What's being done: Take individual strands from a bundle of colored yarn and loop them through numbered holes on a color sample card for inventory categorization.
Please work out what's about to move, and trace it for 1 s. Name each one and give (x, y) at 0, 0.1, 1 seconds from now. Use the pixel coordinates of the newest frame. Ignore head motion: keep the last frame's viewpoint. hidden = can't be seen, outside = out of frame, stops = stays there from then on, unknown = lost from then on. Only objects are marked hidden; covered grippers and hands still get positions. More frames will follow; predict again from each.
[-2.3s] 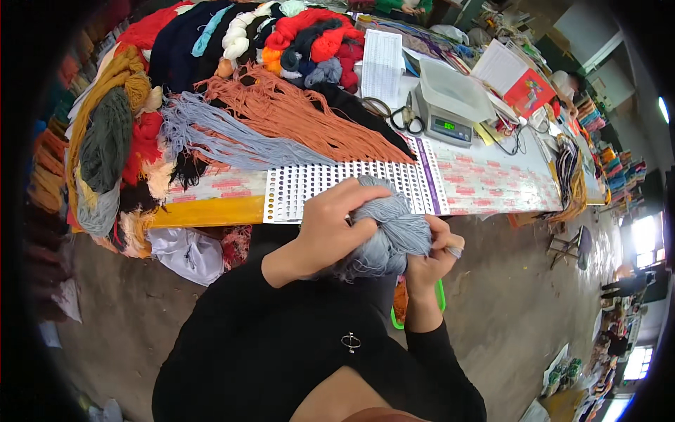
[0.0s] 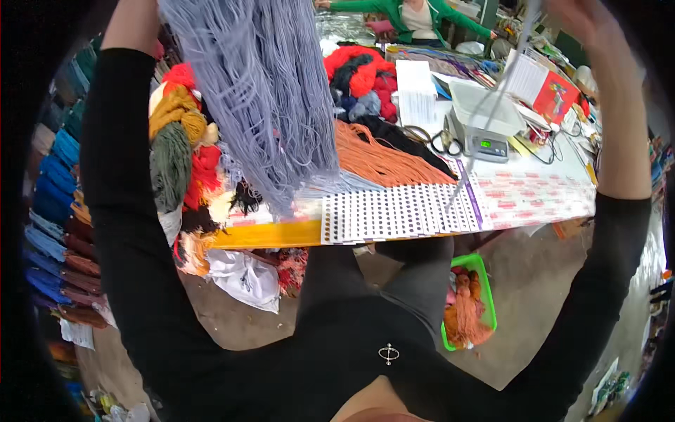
blue-gray yarn skein: hidden (261, 84) (331, 115)
blue-gray yarn strand: hidden (474, 95) (392, 149)

